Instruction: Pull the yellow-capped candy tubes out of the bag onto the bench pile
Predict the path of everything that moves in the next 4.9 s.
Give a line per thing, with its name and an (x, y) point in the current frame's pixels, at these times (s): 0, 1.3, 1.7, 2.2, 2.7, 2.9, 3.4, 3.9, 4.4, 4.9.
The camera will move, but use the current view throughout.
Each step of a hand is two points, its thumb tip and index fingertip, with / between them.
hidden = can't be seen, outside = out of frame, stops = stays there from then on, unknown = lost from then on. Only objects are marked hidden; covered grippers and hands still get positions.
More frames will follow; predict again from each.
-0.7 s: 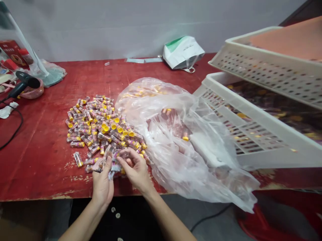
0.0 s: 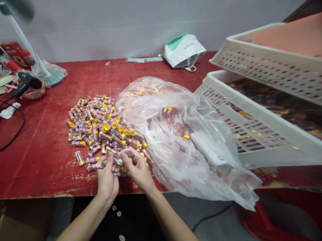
stack of printed label sleeves: (110, 163) (110, 165) (113, 167) (111, 163) (106, 162) (105, 161) (99, 164) (105, 164) (109, 162) (107, 158)
yellow-capped candy tube: (128, 158) (126, 162) (127, 161) (123, 124) hidden hidden hidden hidden hidden hidden
yellow-capped candy tube: hidden hidden hidden hidden (175, 123) (129, 157) (132, 164) (130, 166) (122, 162) (122, 119)
left hand: (114, 152)/(111, 159) (125, 161)/(120, 158) (129, 164)/(124, 159) (116, 154)/(111, 146) (114, 150)/(109, 148) (115, 153)/(112, 151) (106, 153)/(102, 156) (116, 158)/(113, 157) (123, 162)/(120, 156) (115, 151)/(110, 144)
right hand: (123, 155)/(121, 155) (134, 173)/(133, 160) (135, 169)/(137, 162) (130, 123)/(130, 117) (157, 127)/(156, 126) (122, 157)/(124, 147) (129, 167)/(128, 151) (135, 175)/(131, 158) (132, 169)/(126, 162) (126, 119)/(122, 115)

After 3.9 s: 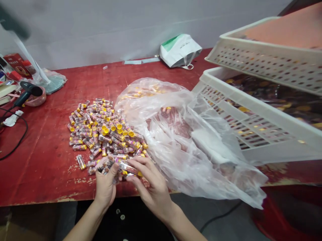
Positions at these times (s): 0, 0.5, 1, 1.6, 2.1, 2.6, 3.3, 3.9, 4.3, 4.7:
stack of printed label sleeves: (105, 167) (109, 165) (107, 161) (103, 157) (101, 166) (109, 169) (106, 164) (114, 172) (106, 169) (103, 171)
yellow-capped candy tube: (129, 168) (122, 165) (121, 122) hidden hidden hidden hidden hidden hidden hidden
yellow-capped candy tube: hidden hidden hidden (164, 115) (130, 155) (135, 169) (127, 185) (129, 177) (129, 176) (128, 181)
left hand: (115, 161)/(113, 160) (123, 164)/(120, 159) (115, 154)/(111, 147) (113, 151)/(109, 151) (110, 155)/(105, 155) (116, 159)/(114, 160) (120, 164)/(118, 153) (119, 160)/(122, 160) (110, 155)/(111, 153) (105, 154)/(109, 156)
right hand: (134, 177)/(129, 160) (132, 171)/(125, 164) (125, 121)/(121, 118) (152, 122)/(152, 122) (131, 153)/(123, 157) (133, 174)/(138, 160) (135, 190)/(126, 177) (135, 182)/(128, 171) (135, 181)/(128, 169) (133, 185)/(125, 174)

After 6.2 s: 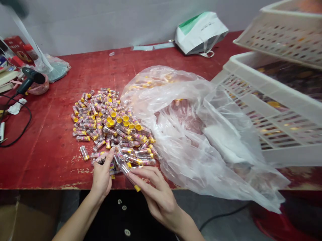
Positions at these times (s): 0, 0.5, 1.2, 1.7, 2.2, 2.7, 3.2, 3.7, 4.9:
stack of printed label sleeves: (104, 161) (106, 164) (110, 165) (113, 166) (103, 165) (102, 158) (103, 162) (102, 164) (109, 165)
yellow-capped candy tube: (131, 179) (130, 175) (128, 164) (126, 158) (126, 115) hidden hidden hidden hidden
yellow-capped candy tube: hidden hidden hidden hidden hidden hidden (128, 155) (138, 158) (123, 159)
left hand: (115, 150)/(116, 152) (117, 154)/(118, 155) (124, 159)/(121, 152) (126, 161)/(122, 154) (112, 155)/(109, 149) (111, 148)/(107, 147) (113, 154)/(111, 158) (109, 152)/(109, 153) (122, 159)/(121, 160)
right hand: (145, 187)/(130, 177) (143, 184)/(130, 173) (135, 174)/(133, 159) (134, 166)/(128, 158) (131, 113)/(125, 105) (165, 93)/(164, 95) (114, 154)/(116, 151) (142, 156)/(136, 146) (133, 164)/(128, 159)

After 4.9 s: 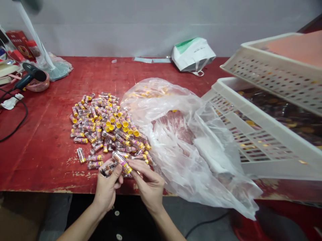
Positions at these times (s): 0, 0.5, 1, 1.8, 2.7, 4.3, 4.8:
stack of printed label sleeves: (108, 169) (97, 165) (105, 160) (99, 167) (105, 168) (97, 143) (89, 150)
yellow-capped candy tube: hidden hidden hidden (133, 163) (124, 171) (113, 138) hidden
left hand: (122, 164)/(120, 164) (107, 156)/(105, 152) (115, 150)/(113, 148) (107, 155)/(105, 158) (118, 164)/(117, 162) (114, 137)/(106, 129) (99, 146)/(97, 141)
right hand: (132, 169)/(128, 164) (146, 114)/(145, 111) unknown

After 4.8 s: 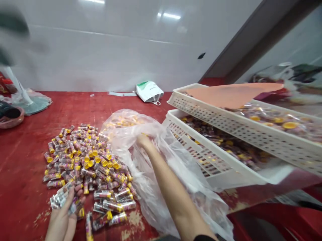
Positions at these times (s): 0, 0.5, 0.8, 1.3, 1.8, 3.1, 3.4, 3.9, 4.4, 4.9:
stack of printed label sleeves: (64, 199) (82, 207) (87, 213) (83, 220) (81, 214) (80, 204) (87, 209) (88, 216) (86, 217) (91, 220)
yellow-capped candy tube: hidden hidden (115, 201) (123, 210) (108, 225) hidden hidden hidden hidden hidden
yellow-capped candy tube: hidden hidden hidden hidden hidden hidden (110, 200) (117, 203) (118, 204) (117, 216)
left hand: (77, 191)/(75, 184) (88, 191)/(86, 190) (98, 195)/(95, 193) (90, 197)/(86, 200) (96, 206)/(93, 198) (90, 192)/(86, 190) (96, 193)/(91, 189) (87, 196)/(87, 194) (90, 196)/(90, 195) (95, 200)/(99, 196)

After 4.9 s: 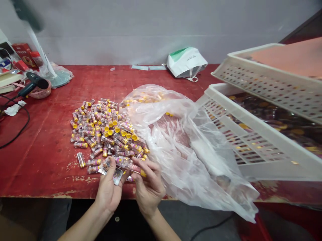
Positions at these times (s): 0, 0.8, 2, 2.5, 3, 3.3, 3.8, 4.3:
stack of printed label sleeves: (111, 170) (110, 165) hidden hidden (113, 161) (109, 161) (112, 164) (115, 167)
yellow-capped candy tube: (135, 169) (124, 162) hidden hidden hidden hidden hidden hidden
yellow-capped candy tube: hidden hidden hidden (152, 151) (141, 164) (136, 162) (137, 170) (134, 169)
left hand: (115, 157)/(118, 156) (124, 160)/(119, 154) unknown
right hand: (136, 173)/(139, 161) (133, 169)/(130, 164) unknown

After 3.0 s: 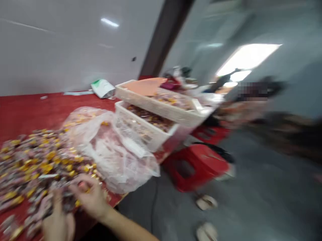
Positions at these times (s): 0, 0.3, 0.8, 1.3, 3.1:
stack of printed label sleeves: (56, 203) (51, 206) (55, 208) (58, 209) hidden
yellow-capped candy tube: (83, 188) (80, 188) (80, 197) (78, 197) hidden
left hand: (64, 187)/(61, 189) (59, 185)/(57, 187) (61, 189)/(63, 194) (68, 193)/(70, 201) unknown
right hand: (70, 188)/(72, 187) (74, 183)/(72, 187) (86, 200)/(77, 193) (89, 198)/(78, 186) unknown

